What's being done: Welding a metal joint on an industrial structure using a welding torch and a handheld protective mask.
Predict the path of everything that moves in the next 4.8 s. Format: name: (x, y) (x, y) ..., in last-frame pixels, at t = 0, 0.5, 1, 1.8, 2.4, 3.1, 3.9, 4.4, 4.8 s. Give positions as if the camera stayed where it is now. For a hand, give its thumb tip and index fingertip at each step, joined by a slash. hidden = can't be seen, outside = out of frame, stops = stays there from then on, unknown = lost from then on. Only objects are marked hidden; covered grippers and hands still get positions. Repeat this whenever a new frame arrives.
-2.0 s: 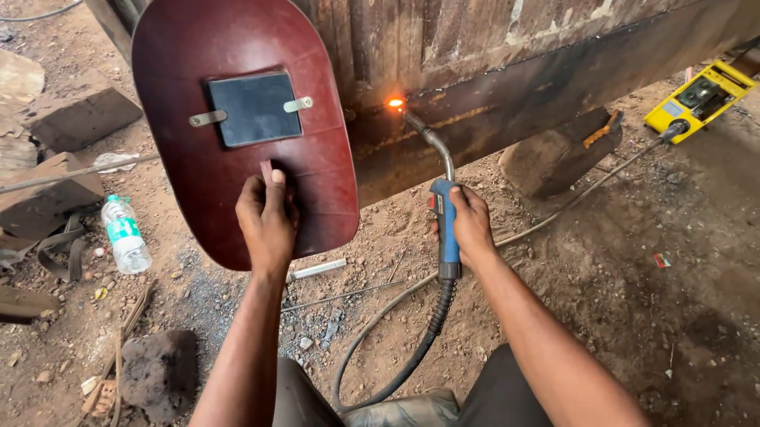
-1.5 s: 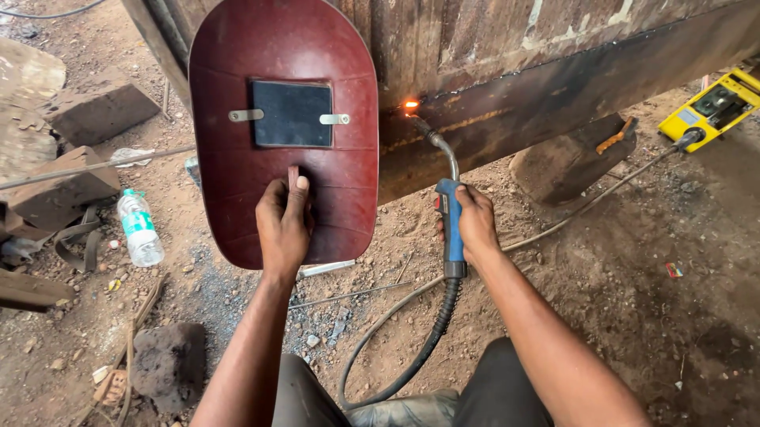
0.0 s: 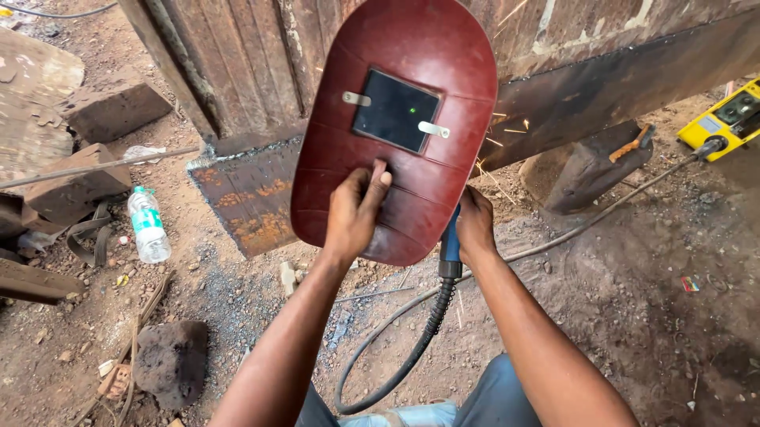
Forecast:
red handheld welding mask: (394, 130) (395, 133) (392, 134) (403, 141) stops
left hand: (386, 170)/(380, 192) (389, 176)/(381, 199) (387, 177)/(379, 201) (394, 182)/(385, 203) stops

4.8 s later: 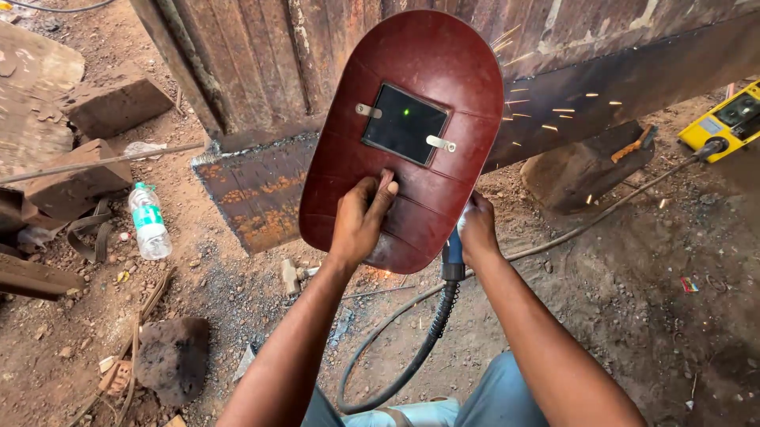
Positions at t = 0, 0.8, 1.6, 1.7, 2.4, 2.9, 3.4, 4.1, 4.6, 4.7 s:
red handheld welding mask: (400, 141) (400, 142) (399, 144) (399, 143) (401, 144) (264, 130) (315, 258) (261, 354) (274, 342) (272, 340)
blue-handled welding torch: (452, 248) (451, 248) (450, 249) (449, 250) (451, 249) (461, 231) (493, 243) (509, 275) (518, 274) (517, 272)
left hand: (395, 183)/(384, 203) (394, 182)/(385, 204) (392, 183)/(383, 205) (392, 182)/(385, 205) (393, 182)/(386, 206) (292, 170)/(303, 192) (329, 287)/(332, 310) (274, 368)/(280, 376) (285, 359)/(291, 369) (284, 358)/(290, 368)
right hand: (458, 186)/(445, 186) (458, 187)/(444, 189) (454, 190)/(442, 193) (454, 190)/(441, 191) (455, 190)/(443, 189) (472, 200)/(453, 198) (510, 220)/(489, 213) (502, 257)/(500, 260) (517, 254)/(511, 258) (518, 253)/(509, 257)

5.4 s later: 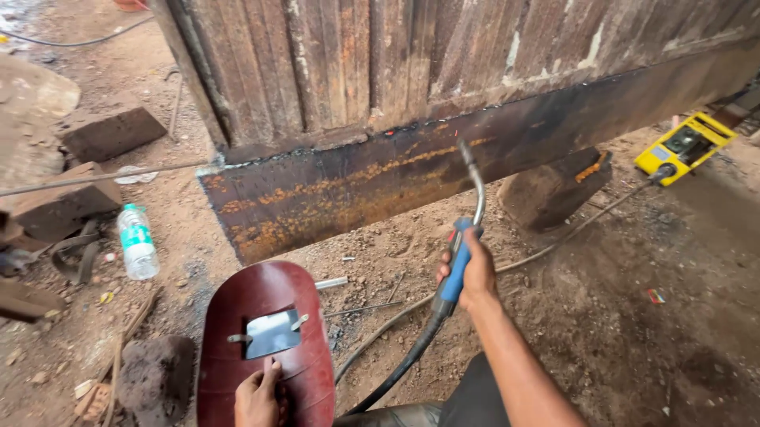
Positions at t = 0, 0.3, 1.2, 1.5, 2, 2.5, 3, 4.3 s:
red handheld welding mask: (267, 353) (272, 296) (277, 160) (293, 160) (373, 174) (378, 176) (378, 179) (295, 147)
blue-handled welding torch: (460, 255) (447, 226) (426, 237) (424, 237) (428, 272) (428, 274) (431, 273) (430, 242)
left hand: (277, 362)/(282, 379) (275, 309)/(286, 334) (285, 193)/(296, 221) (299, 193)/(310, 220) (369, 206)/(367, 215) (372, 207)/(367, 231) (372, 209)/(367, 229) (303, 181)/(318, 200)
right hand: (464, 231)/(450, 239) (466, 193)/(435, 212) (435, 202)/(411, 228) (435, 202)/(409, 227) (422, 217)/(408, 223) (423, 218)/(411, 219) (428, 216)/(414, 220) (442, 207)/(412, 230)

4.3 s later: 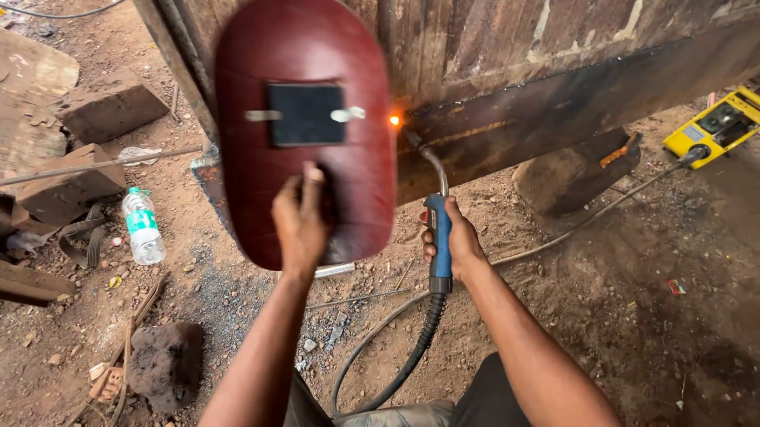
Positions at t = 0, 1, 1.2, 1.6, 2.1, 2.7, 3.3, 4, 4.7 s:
red handheld welding mask: (305, 132) (334, 137) (371, 153) (393, 162) (390, 161) stops
blue-handled welding torch: (439, 232) (438, 230) (439, 245) (438, 268) stops
left hand: (312, 167)/(327, 187) (335, 175)/(343, 197) (368, 185)/(370, 204) (387, 194)/(382, 215) (384, 193)/(381, 216) stops
right hand: (452, 197)/(421, 220) (453, 196)/(423, 219) (452, 195)/(431, 223) (440, 209)/(423, 212) (437, 209)/(420, 215) (439, 207)/(420, 212) stops

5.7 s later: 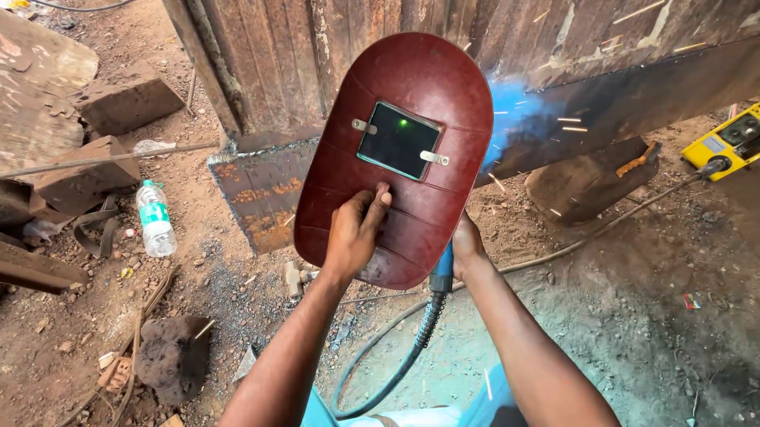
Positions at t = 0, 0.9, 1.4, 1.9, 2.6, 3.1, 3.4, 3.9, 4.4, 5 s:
red handheld welding mask: (394, 159) (290, 123) (333, 128) (398, 144) (401, 149) stops
blue-handled welding torch: (444, 262) (443, 233) (441, 232) (440, 267) stops
left hand: (389, 191)/(385, 214) (308, 165)/(319, 190) (339, 174)/(348, 197) (390, 191)/(389, 203) (392, 194)/(389, 213) (388, 193)/(387, 211) (390, 193)/(388, 213) (390, 192)/(390, 206) (390, 192)/(387, 214) (388, 194)/(384, 214)
right hand: (452, 199)/(429, 204) (460, 196)/(428, 219) (457, 197)/(426, 219) (442, 208)/(429, 209) stops

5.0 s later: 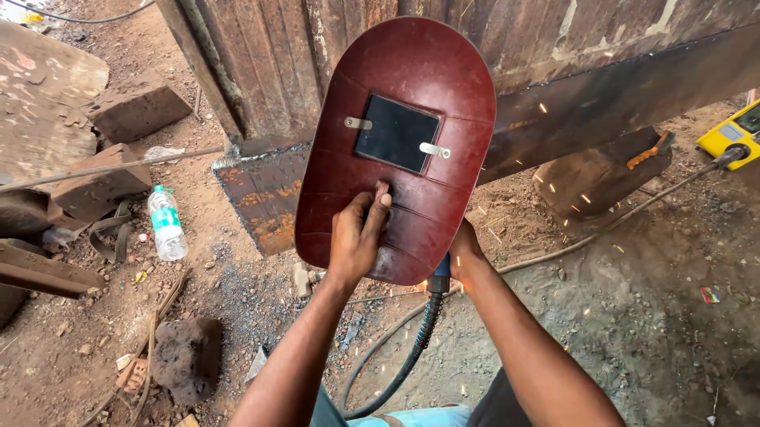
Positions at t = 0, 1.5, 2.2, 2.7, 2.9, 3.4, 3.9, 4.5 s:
red handheld welding mask: (395, 151) (383, 143) (396, 146) (391, 147) (393, 147) (294, 159) (297, 320) (324, 290)
blue-handled welding torch: (441, 268) (443, 252) (441, 266) (440, 265) (439, 265) (456, 243) (455, 235) (448, 233)
left hand: (387, 194)/(384, 214) (375, 188)/(379, 211) (387, 194)/(387, 213) (384, 194)/(383, 215) (385, 194)/(384, 214) (307, 197)/(329, 213) (299, 338)/(314, 358) (328, 315)/(343, 332)
right hand: (440, 208)/(426, 210) (454, 195)/(434, 223) (441, 207)/(425, 211) (443, 204)/(424, 209) (442, 204)/(425, 210) (477, 211)/(437, 228) (482, 207)/(440, 220) (474, 204)/(431, 219)

